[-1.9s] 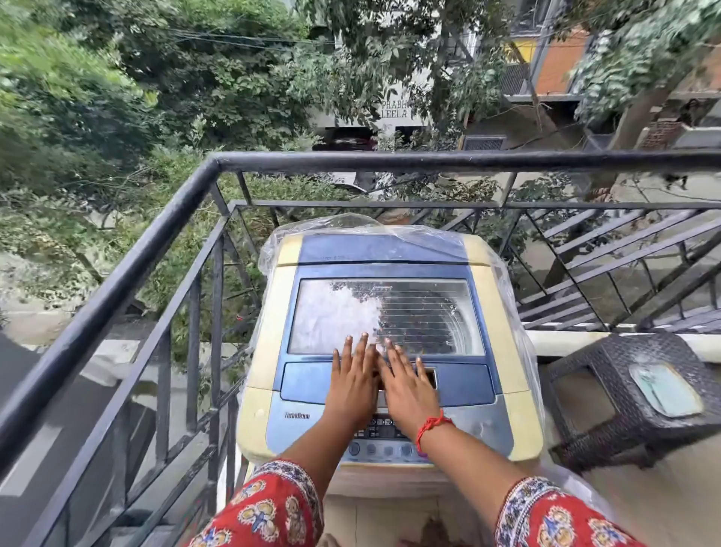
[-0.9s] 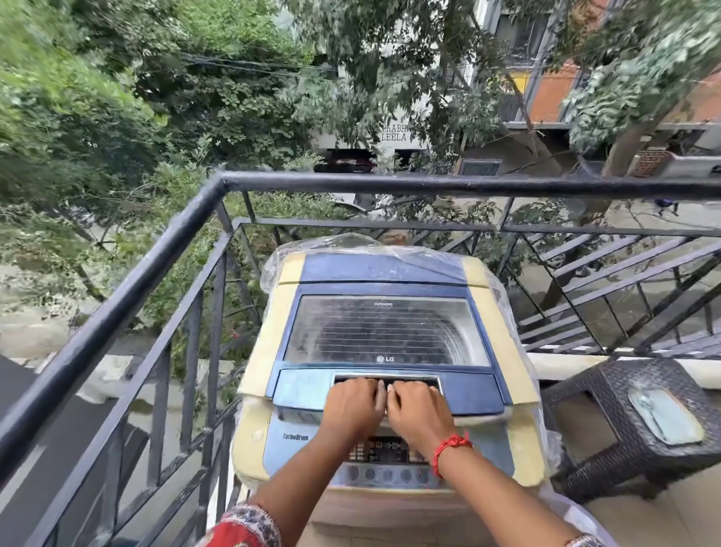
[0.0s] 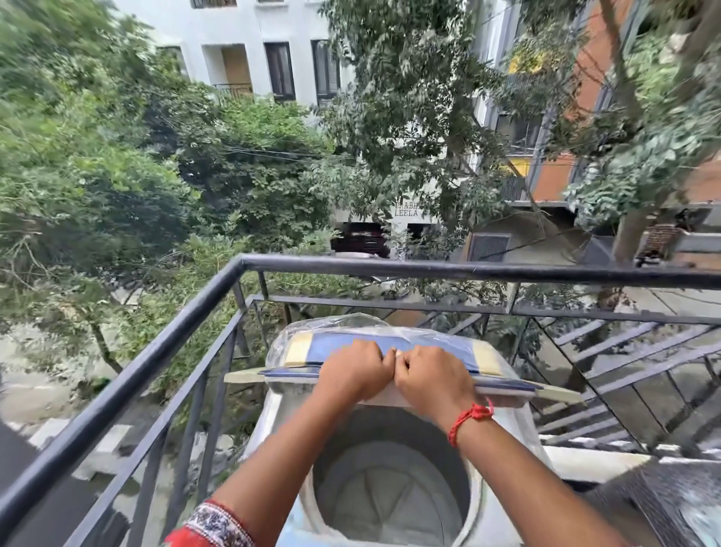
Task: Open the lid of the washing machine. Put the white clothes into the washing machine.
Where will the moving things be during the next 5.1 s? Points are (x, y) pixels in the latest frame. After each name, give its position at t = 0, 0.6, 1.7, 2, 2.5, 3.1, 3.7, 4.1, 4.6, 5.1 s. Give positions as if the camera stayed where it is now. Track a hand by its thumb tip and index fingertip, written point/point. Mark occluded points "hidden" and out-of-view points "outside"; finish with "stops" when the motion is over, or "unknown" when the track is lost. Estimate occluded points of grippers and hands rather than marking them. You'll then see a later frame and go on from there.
washing machine lid: (400, 374) (397, 339) (397, 332) (398, 333) (397, 330) (391, 317) stops
left hand: (392, 344)/(370, 364) (394, 254)/(376, 279) (390, 231)/(380, 254) (386, 235)/(382, 252) (387, 234)/(385, 222) (425, 255)/(424, 229) (620, 410)/(634, 372) outside outside outside
right hand: (399, 350)/(410, 365) (399, 259)/(406, 277) (395, 226)/(398, 243) (391, 230)/(396, 243) (391, 229)/(393, 239) (428, 252)/(433, 234) (631, 412)/(645, 381) outside outside outside

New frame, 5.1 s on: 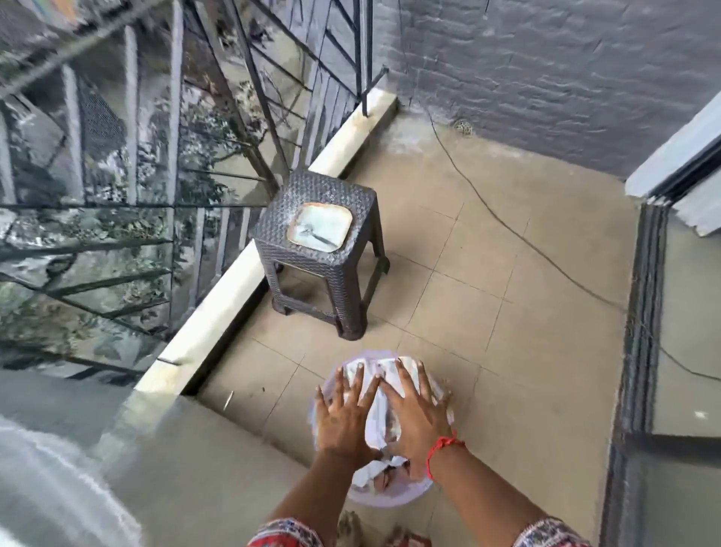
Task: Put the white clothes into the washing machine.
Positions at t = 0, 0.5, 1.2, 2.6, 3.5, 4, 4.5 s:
white garment: (381, 412) (377, 405) (380, 401) hidden outside outside outside
left hand: (391, 452)/(372, 373) (381, 455)/(363, 390) (380, 435)/(370, 405) unknown
right hand: (384, 448)/(379, 378) (378, 441)/(369, 388) (390, 434)/(372, 399) unknown

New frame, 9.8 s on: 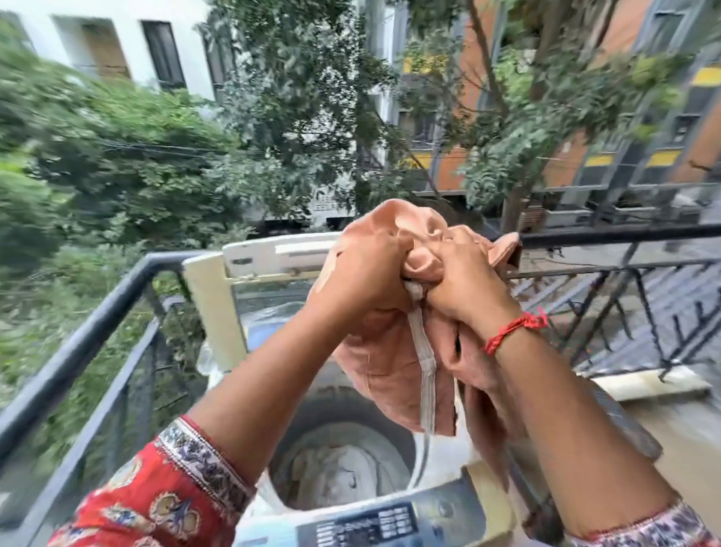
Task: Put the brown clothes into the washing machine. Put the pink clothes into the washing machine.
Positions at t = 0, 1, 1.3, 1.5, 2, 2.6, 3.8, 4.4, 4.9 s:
brown garment: (411, 321) (312, 371) (331, 420) (342, 466) stops
left hand: (410, 304)/(405, 259) (297, 344)/(282, 317) (329, 399)/(312, 381) (335, 416)/(323, 390) (352, 413)/(345, 389) (510, 501)/(523, 459) outside outside outside
right hand: (412, 283)/(411, 252) (307, 333)/(294, 319) (335, 392)/(324, 366) (340, 407)/(336, 390) (353, 411)/(351, 382) (517, 504)/(535, 466) outside outside outside

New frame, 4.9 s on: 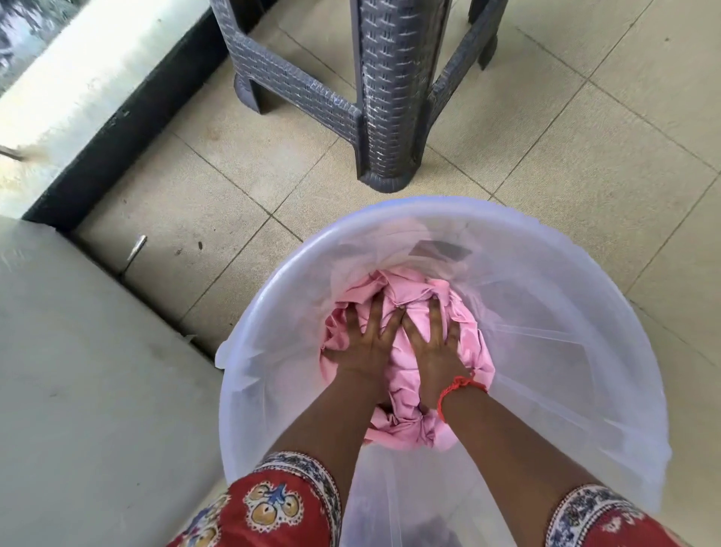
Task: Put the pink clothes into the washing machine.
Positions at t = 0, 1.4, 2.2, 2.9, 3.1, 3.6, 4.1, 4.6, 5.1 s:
pink garment: (406, 355) (434, 402) hidden hidden hidden hidden hidden hidden hidden
left hand: (389, 380)/(397, 307) (435, 502)/(445, 356) unknown
right hand: (411, 376)/(406, 307) (496, 476)/(438, 366) unknown

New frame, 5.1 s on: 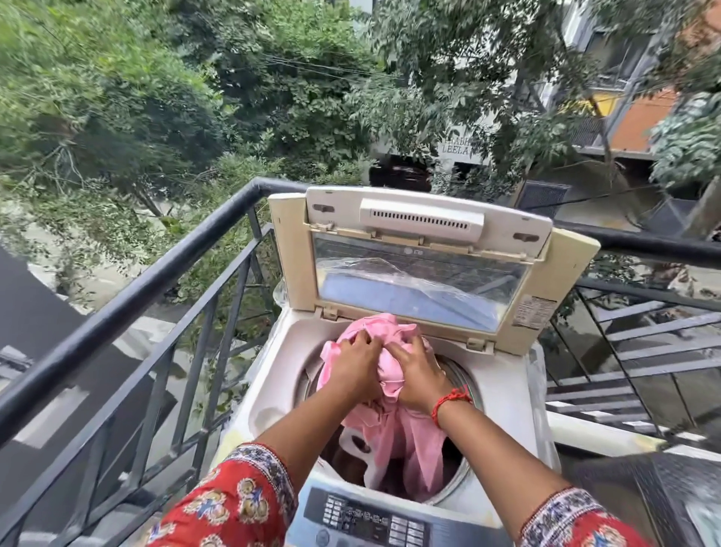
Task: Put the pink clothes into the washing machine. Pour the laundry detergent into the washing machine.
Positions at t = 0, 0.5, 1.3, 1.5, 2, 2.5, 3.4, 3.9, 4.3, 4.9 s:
pink garment: (389, 400) (393, 416) (391, 445) (388, 422) (388, 422) (388, 422) (388, 422) (388, 422) (388, 422) hidden
left hand: (381, 383)/(377, 345) (374, 390)/(377, 358) (384, 414)/(382, 371) (393, 402)/(383, 375) (396, 360)/(398, 371) (387, 344)/(395, 344) (380, 375)/(388, 377) (475, 408)/(476, 418) (707, 513)/(697, 517) (696, 517)/(678, 515)
right hand: (393, 386)/(381, 342) (402, 401)/(388, 356) (395, 432)/(394, 372) (401, 414)/(402, 378) (400, 364)/(400, 362) (414, 350)/(409, 348) (406, 373)/(399, 372) (498, 411)/(497, 405) outside outside

